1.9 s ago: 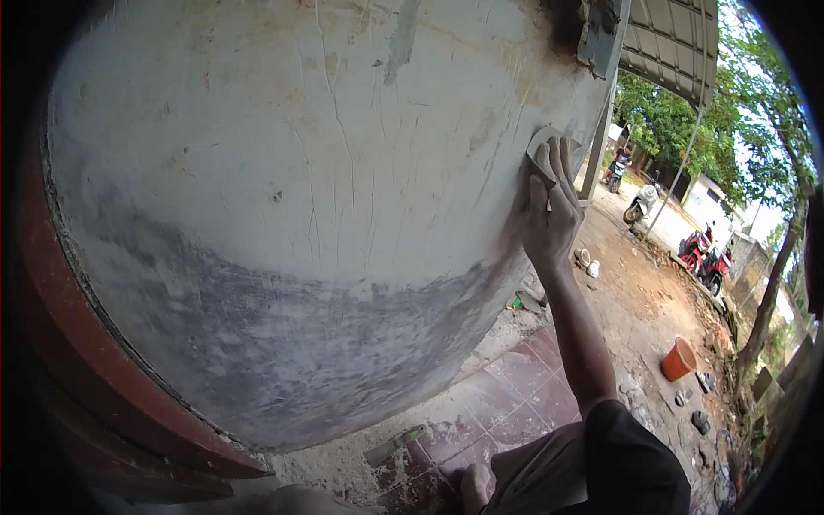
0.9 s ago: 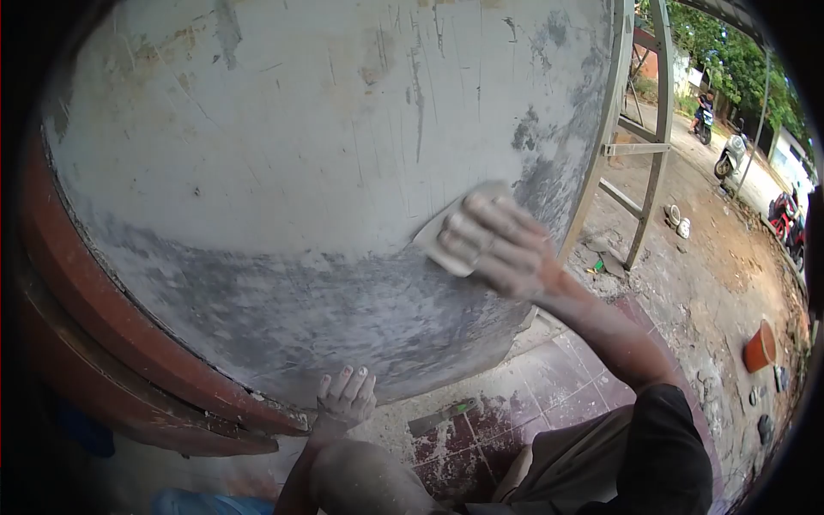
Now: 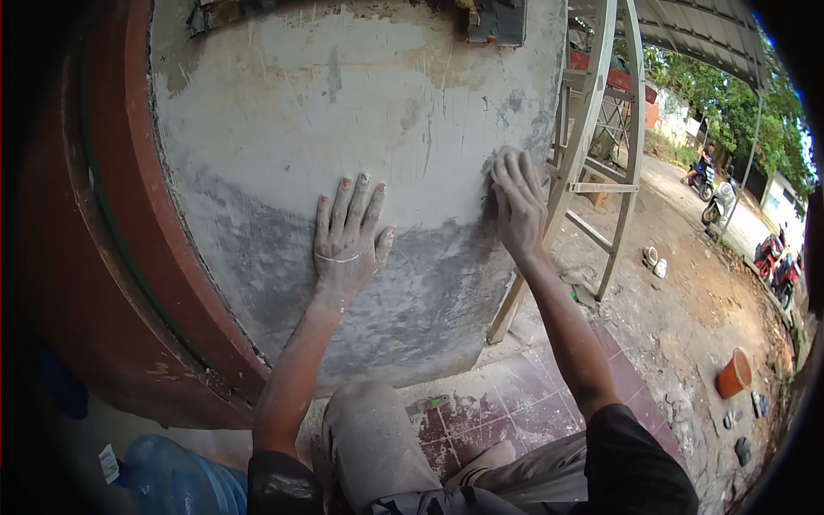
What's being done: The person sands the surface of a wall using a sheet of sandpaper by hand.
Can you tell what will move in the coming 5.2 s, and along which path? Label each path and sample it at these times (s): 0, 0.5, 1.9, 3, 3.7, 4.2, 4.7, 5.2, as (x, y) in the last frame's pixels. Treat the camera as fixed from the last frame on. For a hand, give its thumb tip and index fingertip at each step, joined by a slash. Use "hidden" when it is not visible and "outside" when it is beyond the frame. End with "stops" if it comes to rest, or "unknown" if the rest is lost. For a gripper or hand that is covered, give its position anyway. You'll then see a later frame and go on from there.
sheet of sandpaper: (510, 174) (439, 231) (432, 209) (412, 238) (408, 260) (464, 233) (485, 212) (400, 376)
left hand: (389, 230)/(380, 186) (388, 274)/(383, 228) (410, 355)/(403, 329) (390, 394)/(385, 386) (393, 396)/(389, 385) (400, 389)/(399, 376) (403, 382)/(404, 366) (401, 395)/(394, 370)
right hand: (482, 208)/(470, 188) (442, 240)/(424, 223) (422, 225)/(407, 201) (413, 242)/(409, 216) (396, 273)/(407, 233) (408, 260)/(435, 220) (436, 229)/(479, 194) (408, 390)/(400, 375)

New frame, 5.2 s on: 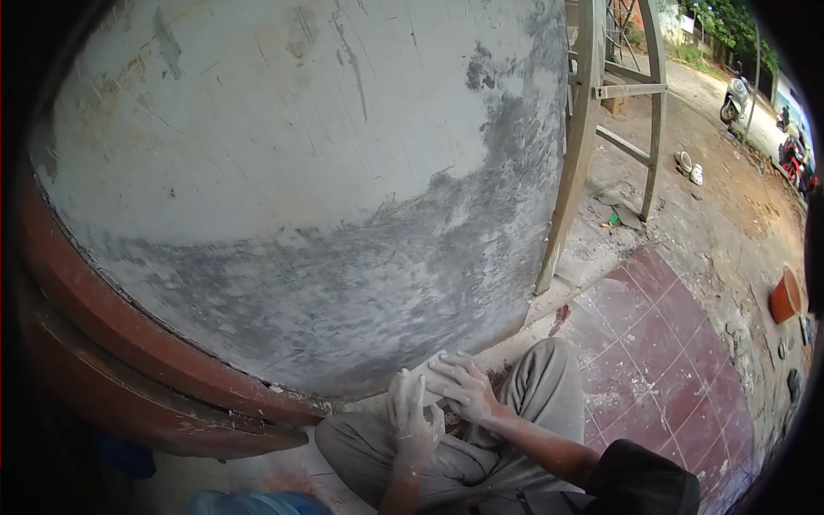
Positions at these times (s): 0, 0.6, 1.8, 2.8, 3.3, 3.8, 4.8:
sheet of sandpaper: (431, 381) (457, 365) (90, 190) (115, 199) (94, 207) (210, 236) (166, 229)
left hand: (436, 406)/(421, 381) (443, 381)/(458, 349) (148, 194)/(118, 166) (153, 225)/(138, 194) (148, 211)/(128, 170) (186, 238)/(173, 195) (223, 233)/(185, 201)
right hand: (445, 394)/(431, 381) (474, 381)/(479, 368) (508, 328)/(523, 317) (509, 329)/(509, 332) (517, 322)/(514, 325) (517, 319)/(509, 327) (533, 324)/(519, 333)

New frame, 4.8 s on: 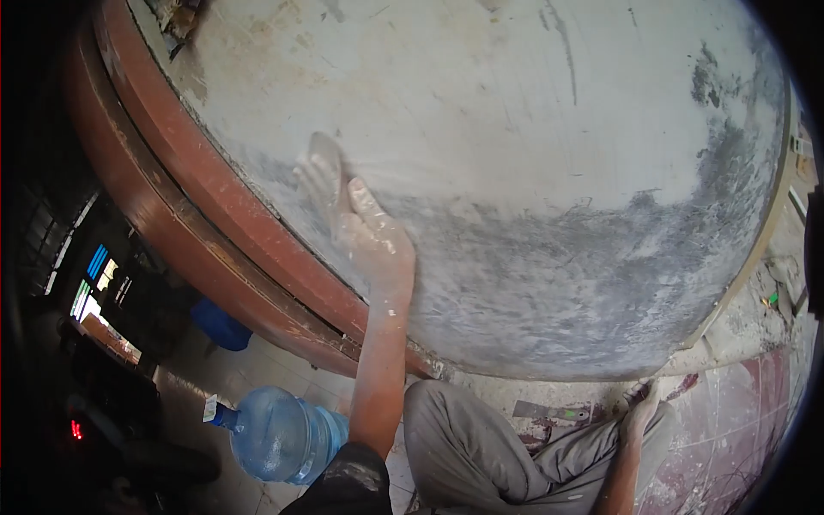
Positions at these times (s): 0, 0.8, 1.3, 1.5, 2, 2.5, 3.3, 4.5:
sheet of sandpaper: (324, 167) (665, 188) (308, 193) (523, 143) (299, 111) (689, 250) (648, 158) (562, 398)
left hand: (390, 184)/(351, 144) (640, 221)/(679, 179) (352, 191)/(309, 161) (592, 219)/(559, 124) (374, 111)/(297, 65) (668, 334)/(710, 275) (630, 197)/(679, 149) (560, 412)/(571, 407)
right hand: (660, 381)/(644, 384) (660, 369)/(644, 373) (662, 374)/(647, 375) (664, 371)/(649, 374) (667, 375)/(653, 373) (669, 374)/(654, 375) (655, 376)/(635, 379) (566, 406)/(572, 389)

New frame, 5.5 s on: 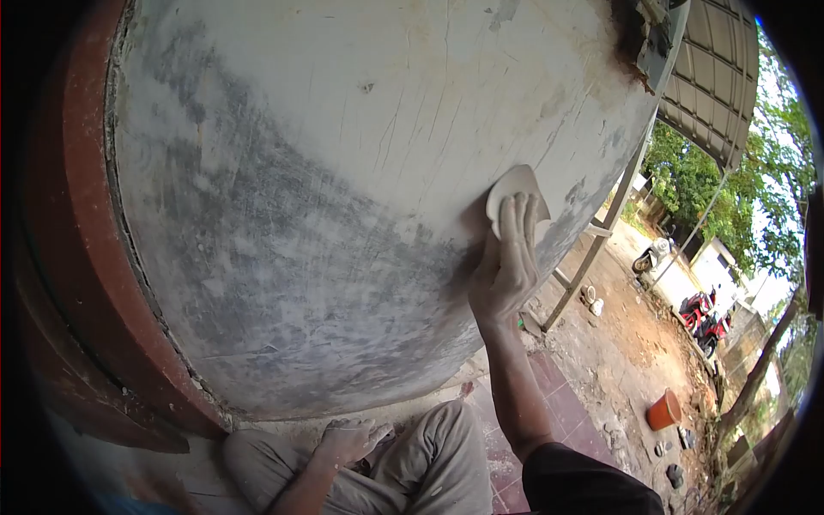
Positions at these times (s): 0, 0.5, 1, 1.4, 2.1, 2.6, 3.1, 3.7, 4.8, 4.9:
sheet of sandpaper: (518, 201) (453, 238) (488, 195) (545, 183) (578, 214) (508, 235) (544, 237) (483, 259) (461, 246) (537, 205)
left hand: (388, 433)/(371, 426) (386, 435)/(366, 425) (384, 434)/(365, 422) (377, 441)/(366, 426) (383, 441)/(371, 432) (387, 438)/(369, 430) (384, 443)/(370, 433) (390, 442)/(370, 433) (376, 449)/(363, 429) (378, 451)/(364, 430)
right hand: (496, 228)/(505, 201) (451, 253)/(456, 220) (469, 230)/(481, 189) (500, 224)/(516, 183) (529, 232)/(551, 204) (495, 260)/(510, 228) (528, 258)/(537, 234) (491, 273)/(500, 247) (467, 254)/(473, 225) (510, 235)/(525, 208)

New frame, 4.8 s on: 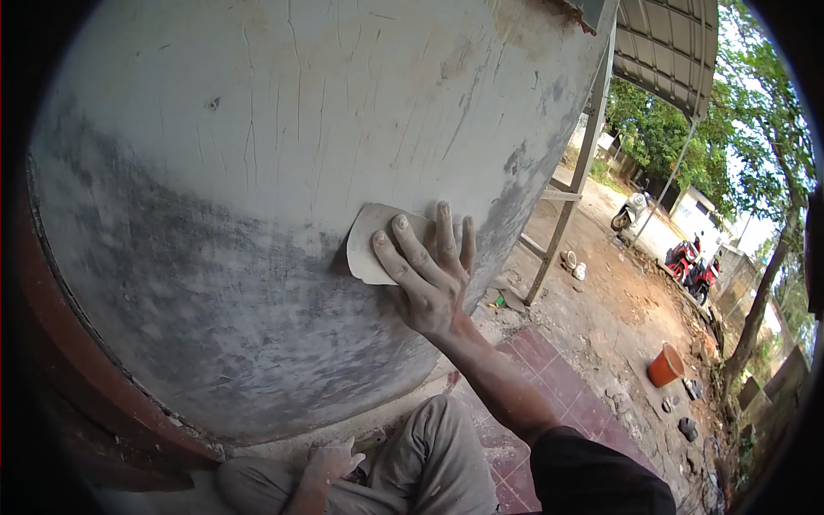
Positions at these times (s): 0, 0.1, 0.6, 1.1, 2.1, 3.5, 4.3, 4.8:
sheet of sandpaper: (386, 245) (470, 182) (508, 142) (313, 275) (377, 231) (410, 211) (335, 275) (446, 184)
right hand: (397, 251)/(394, 219) (445, 221)/(455, 188) (459, 187)/(478, 150) (337, 276)/(328, 239) (344, 301)/(396, 213) (371, 266)/(433, 196) (363, 281)/(389, 228) (359, 250)/(401, 188)

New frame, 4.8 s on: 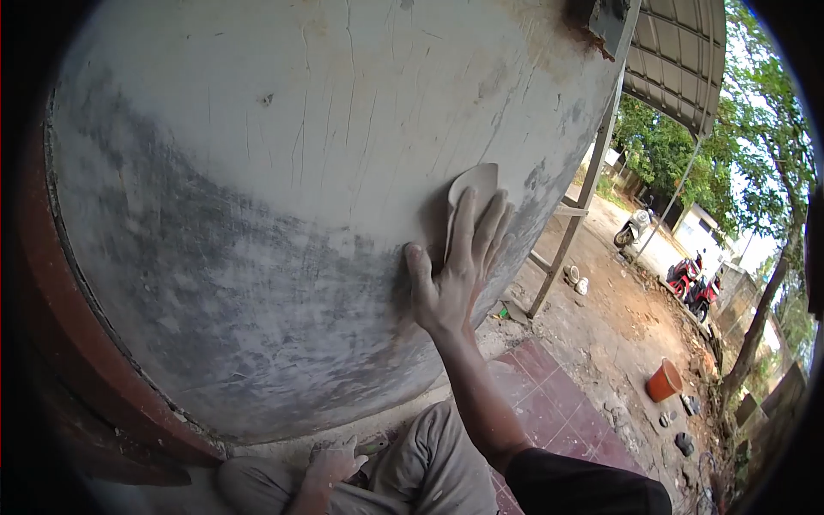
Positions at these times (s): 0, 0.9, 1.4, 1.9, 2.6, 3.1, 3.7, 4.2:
sheet of sandpaper: (472, 196) (422, 198) (463, 236) (454, 281) (375, 446) (372, 465) (430, 223) (473, 151)
left hand: (366, 460)/(350, 439) (364, 463)/(348, 441) (363, 459)/(346, 438) (368, 460)/(350, 438) (373, 458)/(384, 439) (397, 478)/(387, 463) (406, 255)/(440, 218) (457, 170)/(483, 159)
right hand: (387, 255)/(429, 198) (386, 235)/(429, 184) (436, 264)/(457, 229) (393, 301)/(404, 251) (373, 472)/(371, 471) (395, 453)/(392, 457) (379, 440)/(377, 444) (370, 455)/(376, 454)

